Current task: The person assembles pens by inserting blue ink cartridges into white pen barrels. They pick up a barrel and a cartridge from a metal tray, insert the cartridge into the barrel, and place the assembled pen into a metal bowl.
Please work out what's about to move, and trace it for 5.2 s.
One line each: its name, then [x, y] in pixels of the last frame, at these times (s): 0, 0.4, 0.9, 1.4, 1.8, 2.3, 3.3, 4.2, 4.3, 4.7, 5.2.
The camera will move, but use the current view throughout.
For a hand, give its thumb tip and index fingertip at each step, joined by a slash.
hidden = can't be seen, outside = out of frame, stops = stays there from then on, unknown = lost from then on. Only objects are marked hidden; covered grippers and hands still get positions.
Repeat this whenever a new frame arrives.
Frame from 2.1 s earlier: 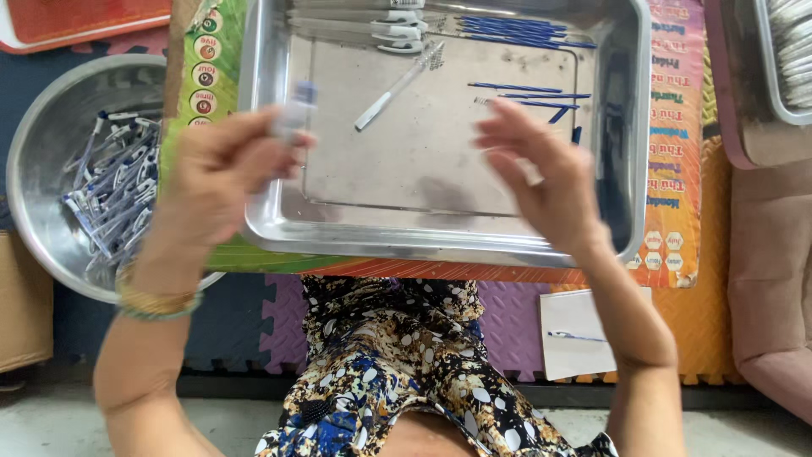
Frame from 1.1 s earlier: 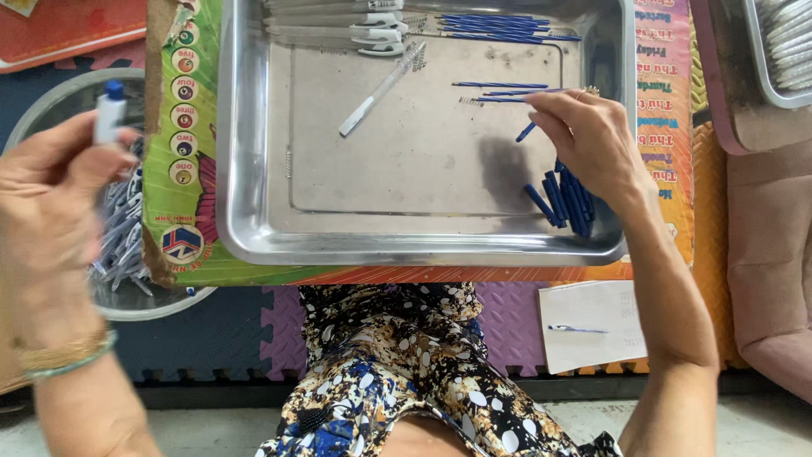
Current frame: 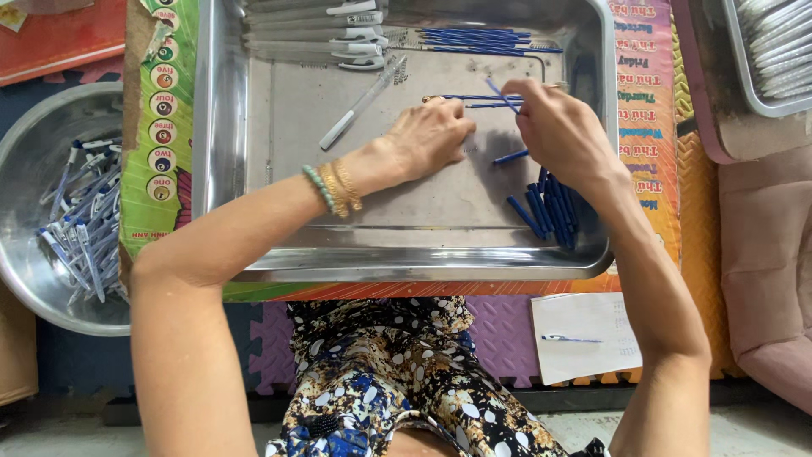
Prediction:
white and clear pen barrel: [363, 104] [363, 104] [363, 104] [363, 104] [363, 104] [357, 117] [405, 192] [380, 185] [382, 182] [386, 182] [397, 183]
thin blue ink cartridge: [510, 104] [574, 157] [579, 179] [575, 182] [554, 178] [548, 183] [543, 197] [439, 151] [430, 152] hidden hidden
dark blue pen plunger: [511, 157] [511, 157] [511, 157] [511, 157] [511, 157] [511, 157] [511, 157] [511, 157] [511, 157] [498, 134] [474, 167]
small metal spring: [458, 134] [469, 149] [485, 168] [476, 170] [488, 181] [485, 187] hidden hidden hidden hidden hidden
left hand: [462, 152]/[458, 137] [451, 146]/[462, 146] [471, 166]/[489, 164] [466, 169]/[484, 166] [475, 173]/[494, 162] [339, 121]/[351, 118] [426, 179]/[430, 167] [427, 175]/[420, 158] [423, 171]/[429, 152] [429, 167]/[439, 147] [453, 164]/[457, 139]
right hand: [524, 115]/[509, 90] [556, 162]/[564, 129] [562, 171]/[552, 163] [555, 172]/[543, 167] [527, 174]/[511, 173] [529, 174]/[518, 176] [529, 174]/[513, 166] [485, 159]/[486, 97] [494, 147]/[491, 116] [516, 148]/[507, 127] [486, 166]/[492, 143]

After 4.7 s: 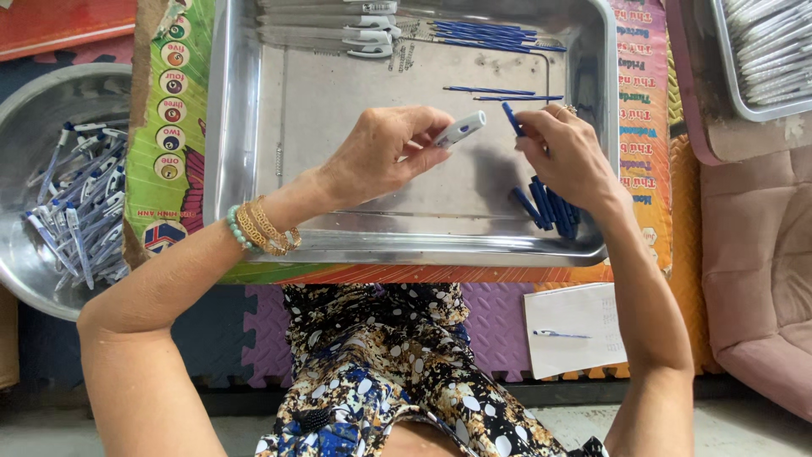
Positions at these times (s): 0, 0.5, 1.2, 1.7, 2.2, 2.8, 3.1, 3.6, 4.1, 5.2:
white and clear pen barrel: [444, 138] [464, 131] [461, 144] [461, 151] [460, 154] [469, 157] [473, 162] [464, 164] [463, 164] [37, 137]
dark blue pen plunger: [514, 122] [503, 144] [563, 128] [540, 136] [531, 139] [529, 144] [522, 149] [513, 157] hidden [37, 97]
left hand: [446, 152]/[456, 132] [470, 149]/[476, 124] [467, 158]/[482, 133] [467, 165]/[482, 140] [465, 167]/[481, 142] [475, 170]/[491, 143] [476, 174]/[495, 149] [466, 178]/[481, 154] [470, 169]/[484, 149] [64, 156]/[42, 136]
right hand: [524, 140]/[517, 119] [502, 151]/[510, 129] [589, 121]/[575, 115] [546, 129]/[543, 125] [534, 133]/[528, 120] [538, 149]/[531, 121] [520, 158]/[515, 132] [526, 151]/[516, 143] [520, 149]/[511, 141] [548, 133]/[552, 119]

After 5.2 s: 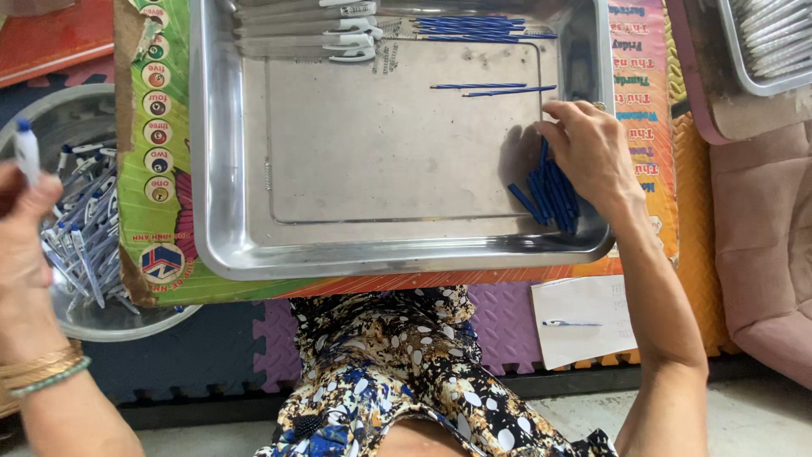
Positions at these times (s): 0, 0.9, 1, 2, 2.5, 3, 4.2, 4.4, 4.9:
thin blue ink cartridge: [510, 91] [489, 109] [489, 106] [504, 156] [502, 156] [510, 145] [530, 141] [543, 139] [524, 149]
thin blue ink cartridge: [478, 86] [483, 103] stops
white and clear pen barrel: [320, 55] [320, 55] [320, 55] [320, 55] [320, 55] [320, 55] [331, 68] [377, 91] [414, 144]
small metal spring: hidden hidden hidden [440, 97] [440, 123] [448, 117] [487, 140] [482, 133] hidden
left hand: [57, 182]/[34, 164] [372, 61]/[380, 57] [370, 46]/[380, 53] [430, 117]/[431, 107] [429, 111]/[431, 105] [433, 109]/[435, 98] [324, 64]/[329, 61] [374, 89]/[380, 83] [419, 146]/[428, 132]
right hand: [542, 124]/[545, 109] [543, 134]/[525, 118] [531, 137]/[532, 123] [524, 160]/[521, 162] [528, 165]/[525, 163] [549, 154]/[542, 153] [562, 142]/[540, 141] [567, 137]/[545, 139] [541, 140]/[518, 141]

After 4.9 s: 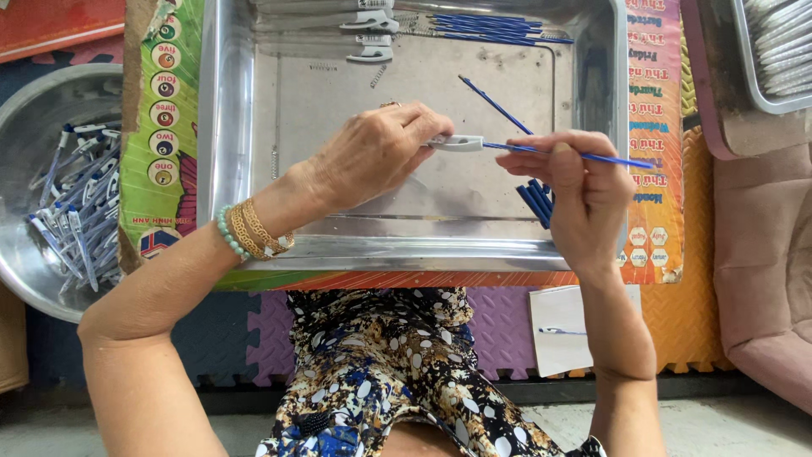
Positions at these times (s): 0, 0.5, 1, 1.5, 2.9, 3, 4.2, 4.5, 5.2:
white and clear pen barrel: [431, 143] [414, 127] [401, 153] [434, 182] [428, 177] [427, 178] [431, 180] [427, 185] [446, 204]
dark blue pen plunger: hidden hidden [523, 196] [496, 152] [504, 155] [504, 156] [507, 157] [500, 164] [489, 169]
left hand: [434, 146]/[445, 132] [421, 139]/[429, 114] [414, 153]/[424, 127] [457, 178]/[469, 149] [447, 184]/[466, 162] [447, 186]/[467, 163] [450, 186]/[471, 163] [444, 188]/[466, 167] [460, 197]/[478, 173]
right hand: [564, 147]/[539, 146] [525, 106]/[526, 68] [539, 205]/[532, 192] [505, 155]/[528, 136] [501, 155]/[503, 147] [501, 157]/[504, 150] [502, 157]/[505, 150] [497, 162]/[501, 154] [493, 194]/[491, 153]

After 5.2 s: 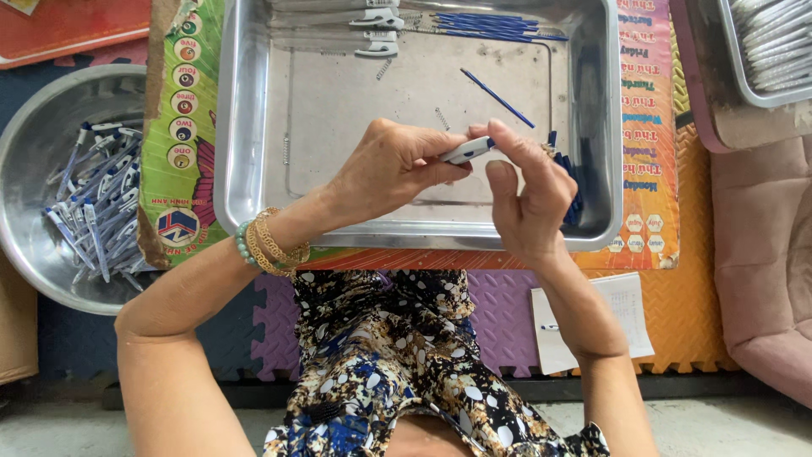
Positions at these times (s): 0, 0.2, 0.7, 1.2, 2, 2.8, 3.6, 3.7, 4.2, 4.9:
thin blue ink cartridge: [499, 99] [499, 99] [499, 99] [499, 99] [499, 99] [526, 94] [565, 141] [558, 143] [549, 142] [566, 129]
white and clear pen barrel: [450, 156] [436, 133] [109, 147] [370, 172] [71, 160] hidden hidden hidden hidden hidden
dark blue pen plunger: [490, 142] [477, 114] [96, 101] [406, 147] [88, 128] hidden hidden hidden hidden hidden
white and clear pen barrel: [344, 48] [344, 48] [344, 48] [344, 48] [344, 48] [344, 48] [344, 48] [344, 48] [344, 48] [397, 102]
small metal spring: [441, 118] [441, 118] [441, 118] [441, 118] [441, 118] hidden [458, 148] [465, 154] [490, 162] [493, 146]
left hand: [463, 172]/[479, 149] [440, 153]/[450, 137] [128, 165]/[128, 132] [369, 184]/[394, 158] [78, 157]/[47, 128] [428, 109]/[433, 116] [454, 148]/[467, 144] [457, 151]/[470, 147] [482, 165]/[494, 146] [417, 105]/[409, 98]
right hand: [493, 162]/[491, 124] [519, 163]/[511, 104] [538, 132]/[537, 114] [413, 170]/[407, 128] [552, 138]/[556, 118] [538, 133]/[510, 92] [574, 161]/[552, 154] [566, 161]/[545, 155] [533, 160]/[517, 158] [552, 144]/[538, 146]

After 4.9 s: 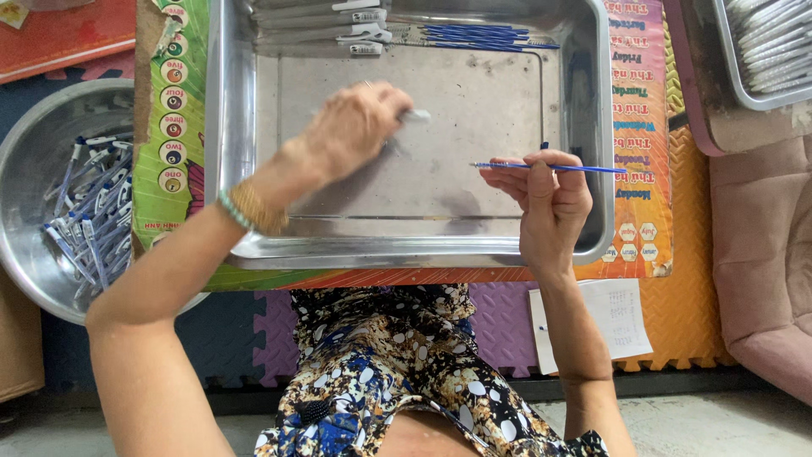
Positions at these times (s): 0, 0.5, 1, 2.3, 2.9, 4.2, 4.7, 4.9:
thin blue ink cartridge: [549, 168] [530, 167] hidden hidden hidden hidden hidden hidden
white and clear pen barrel: [387, 119] [434, 173] [391, 149] [295, 162] [367, 192] [381, 204] [381, 198] [371, 196]
dark blue pen plunger: hidden hidden hidden hidden [493, 203] [454, 184] [474, 179] [479, 177]
left hand: [408, 119]/[400, 112] [444, 176]/[463, 159] [399, 144]/[410, 123] [309, 158]/[308, 129] [384, 200]/[392, 175] [401, 209]/[417, 184] [396, 203]/[412, 179] [387, 201]/[400, 177]
right hand: [543, 164]/[529, 164] [502, 165]/[492, 161] [462, 175]/[456, 153] [421, 66]/[424, 51] [499, 217]/[509, 206] [449, 191]/[453, 180] [479, 175]/[478, 165] [485, 178]/[485, 168]

